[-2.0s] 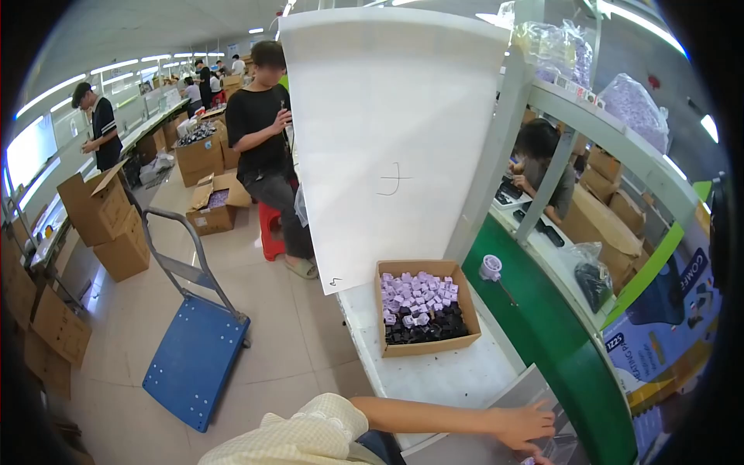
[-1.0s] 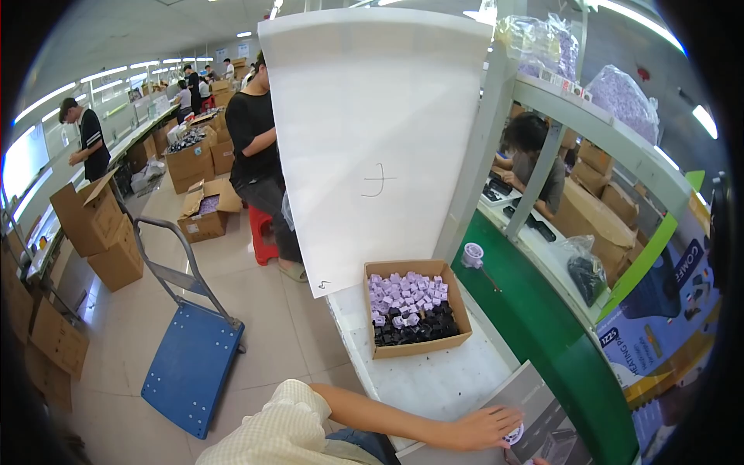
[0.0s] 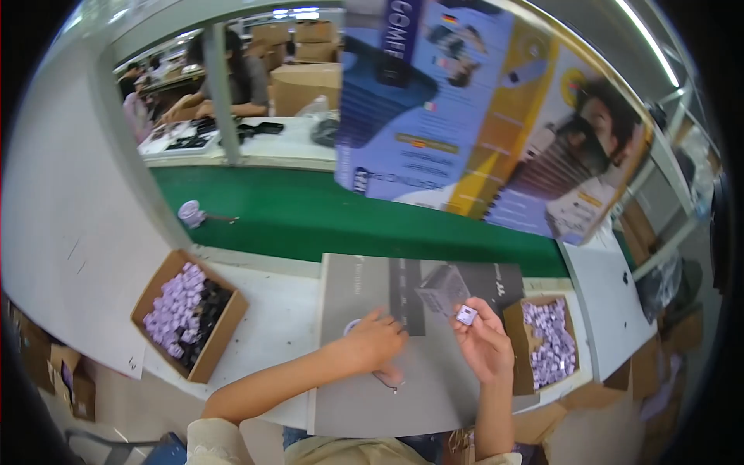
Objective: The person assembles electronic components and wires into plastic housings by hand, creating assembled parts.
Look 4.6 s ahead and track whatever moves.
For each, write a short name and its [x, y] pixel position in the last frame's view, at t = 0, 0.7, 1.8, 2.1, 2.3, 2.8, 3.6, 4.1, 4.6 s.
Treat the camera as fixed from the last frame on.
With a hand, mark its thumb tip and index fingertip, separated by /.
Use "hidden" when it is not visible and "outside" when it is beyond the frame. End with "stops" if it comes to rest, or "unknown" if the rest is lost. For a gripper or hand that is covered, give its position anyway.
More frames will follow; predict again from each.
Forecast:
round purple housing with wires: [356, 332] [359, 314] [382, 302] [379, 305] [380, 304] [379, 301] [380, 294] [378, 292] hidden
small purple plastic connector block: [466, 315] [466, 299] [457, 288] [451, 290] [445, 291] [439, 289] [433, 287] [431, 285] [426, 296]
left hand: [400, 356]/[400, 338] [389, 329]/[392, 324] [416, 325]/[414, 326] [415, 323]/[413, 323] [414, 320]/[412, 317] [418, 325]/[417, 321] [414, 317]/[414, 314] [418, 320]/[417, 319] [411, 329]/[408, 330]
right hand: [477, 320]/[469, 299] [457, 329]/[448, 302] [444, 322]/[444, 302] [438, 324]/[439, 305] [431, 325]/[434, 304] [431, 322]/[434, 303] [427, 326]/[433, 304] [431, 323]/[434, 309] [427, 333]/[425, 317]

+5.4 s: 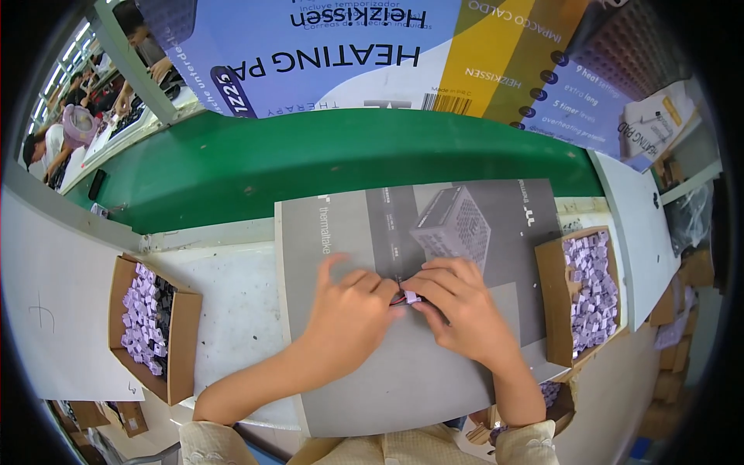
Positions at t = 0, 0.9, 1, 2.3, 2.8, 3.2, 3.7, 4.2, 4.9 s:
round purple housing with wires: hidden [377, 306] [377, 304] [171, 187] [170, 187] [127, 187] stops
small purple plastic connector block: [410, 296] [401, 303] [403, 301] [184, 181] [171, 181] [147, 179] stops
small purple plastic block: hidden hidden hidden hidden hidden hidden [536, 309] [479, 316] [471, 317]
small purple plastic block: hidden hidden hidden hidden hidden hidden [543, 298] [541, 308] [489, 320]
left hand: [389, 315]/[392, 295] [381, 339]/[385, 286] [383, 335]/[386, 283] [175, 207]/[174, 170] [197, 167]/[189, 139] [393, 269]/[365, 244] [498, 332]/[511, 284] [475, 338]/[487, 288] [455, 320]/[451, 313]
right hand: [422, 306]/[412, 286] [408, 317]/[402, 294] [409, 316]/[403, 293] [594, 293]/[609, 268] [588, 279]/[601, 258] [597, 270]/[608, 249] [556, 313]/[574, 289] [519, 327]/[552, 297] [472, 337]/[496, 299]

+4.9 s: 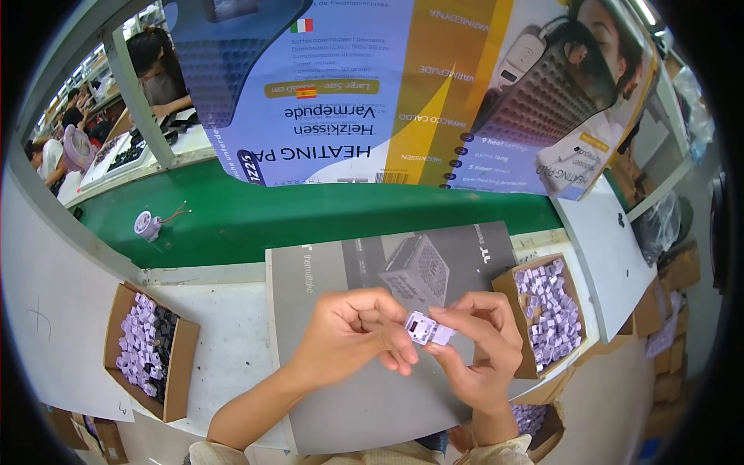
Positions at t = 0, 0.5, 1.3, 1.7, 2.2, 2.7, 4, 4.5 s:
small purple plastic block: [420, 328] [414, 327] [411, 329] [402, 328] [404, 320] [414, 325] stops
small purple plastic block: [441, 335] [444, 320] [437, 337] [424, 343] [423, 327] stops
left hand: [405, 329]/[404, 326] [408, 331]/[402, 326] [404, 326]/[405, 327] [409, 337]/[406, 326] [407, 329]/[403, 325] [400, 314]/[402, 303] [433, 353]/[443, 316] [440, 360]/[448, 319]
right hand: [424, 346]/[437, 313] [431, 329]/[455, 297] [411, 346]/[434, 313] [409, 351]/[424, 320] [416, 340]/[422, 315] [528, 284]/[533, 267] [461, 322]/[453, 335] [462, 327]/[451, 342]

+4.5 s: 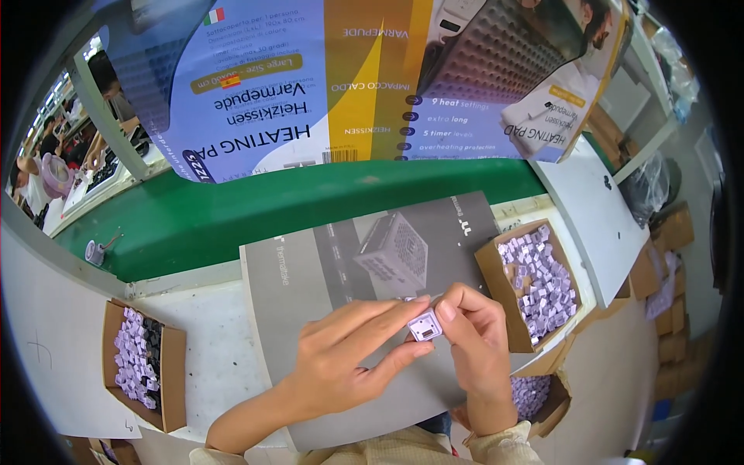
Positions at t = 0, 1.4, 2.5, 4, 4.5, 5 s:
small purple plastic block: [398, 308] [398, 308] [398, 308] [389, 306] [401, 319] [405, 328]
small purple plastic block: [424, 327] [395, 291] stops
small purple plastic block: hidden hidden [523, 255] [415, 321] [427, 321] [431, 327]
left hand: [423, 345]/[424, 301] [377, 290]/[375, 286] [376, 297]/[381, 282] [379, 312]/[386, 279] [397, 335]/[388, 300] [393, 335]/[399, 306]
right hand: [441, 308]/[432, 325] [510, 276]/[510, 252] [523, 273]/[526, 254] [401, 339]/[430, 289] [405, 337]/[438, 294] [402, 343]/[440, 306]

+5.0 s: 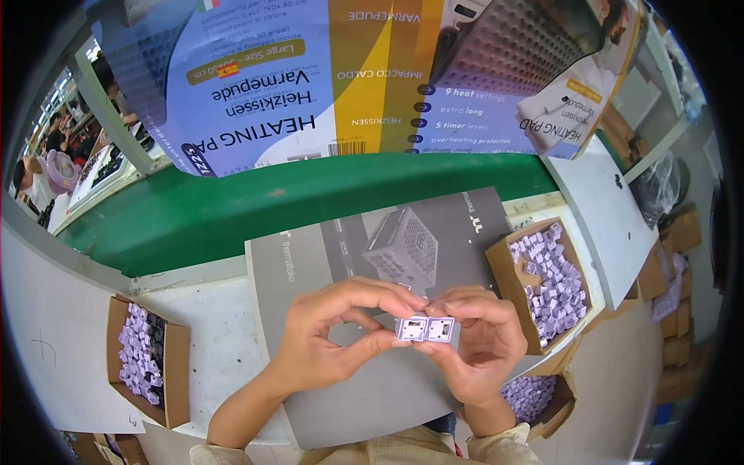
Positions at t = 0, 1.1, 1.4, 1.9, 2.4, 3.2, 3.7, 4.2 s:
small purple plastic block: [412, 329] [417, 339] [419, 338] [418, 337] [414, 337] [402, 302] stops
small purple plastic block: [439, 329] [446, 337] [446, 338] [446, 341] [441, 343] [432, 303] stops
left hand: [399, 337]/[407, 308] [401, 341]/[413, 323] [408, 348]/[406, 325] [410, 350]/[405, 319] [406, 348]/[404, 320] [385, 310]/[388, 288] [387, 307]/[394, 292] [427, 339]/[436, 303]
right hand: [408, 345]/[449, 308] [414, 351]/[452, 315] [416, 349]/[453, 315] [411, 354]/[454, 317] [410, 351]/[450, 319] [511, 267]/[522, 250] [531, 277]/[530, 264] [472, 324]/[443, 298]

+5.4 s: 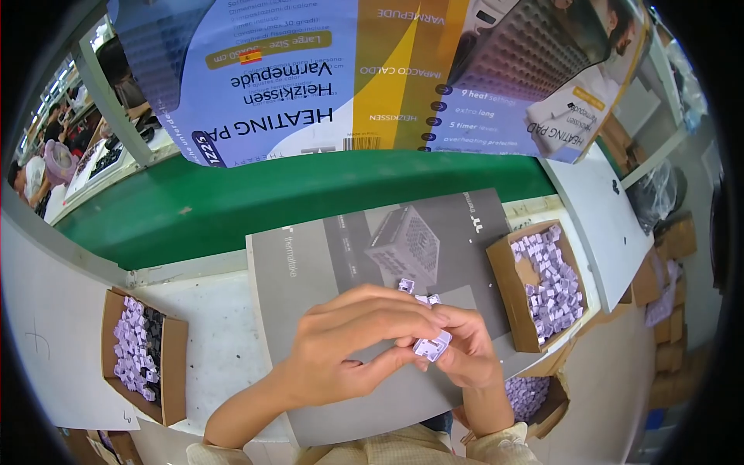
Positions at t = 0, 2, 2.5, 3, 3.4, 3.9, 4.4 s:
small purple plastic block: [432, 344] [399, 313] stops
small purple plastic block: hidden hidden [530, 257] [441, 317] [445, 329] [432, 332] [378, 287]
left hand: [424, 351]/[425, 329] [395, 327]/[397, 288] [426, 330]/[433, 302] [420, 330]/[425, 294] [428, 345]/[432, 308] [430, 348]/[431, 304] [374, 296]/[383, 279]
right hand: [438, 356]/[401, 325] [522, 277]/[523, 259] [526, 271]/[535, 247] [428, 324]/[441, 291] [428, 331]/[446, 300] [422, 334]/[442, 306] [532, 265]/[533, 239]

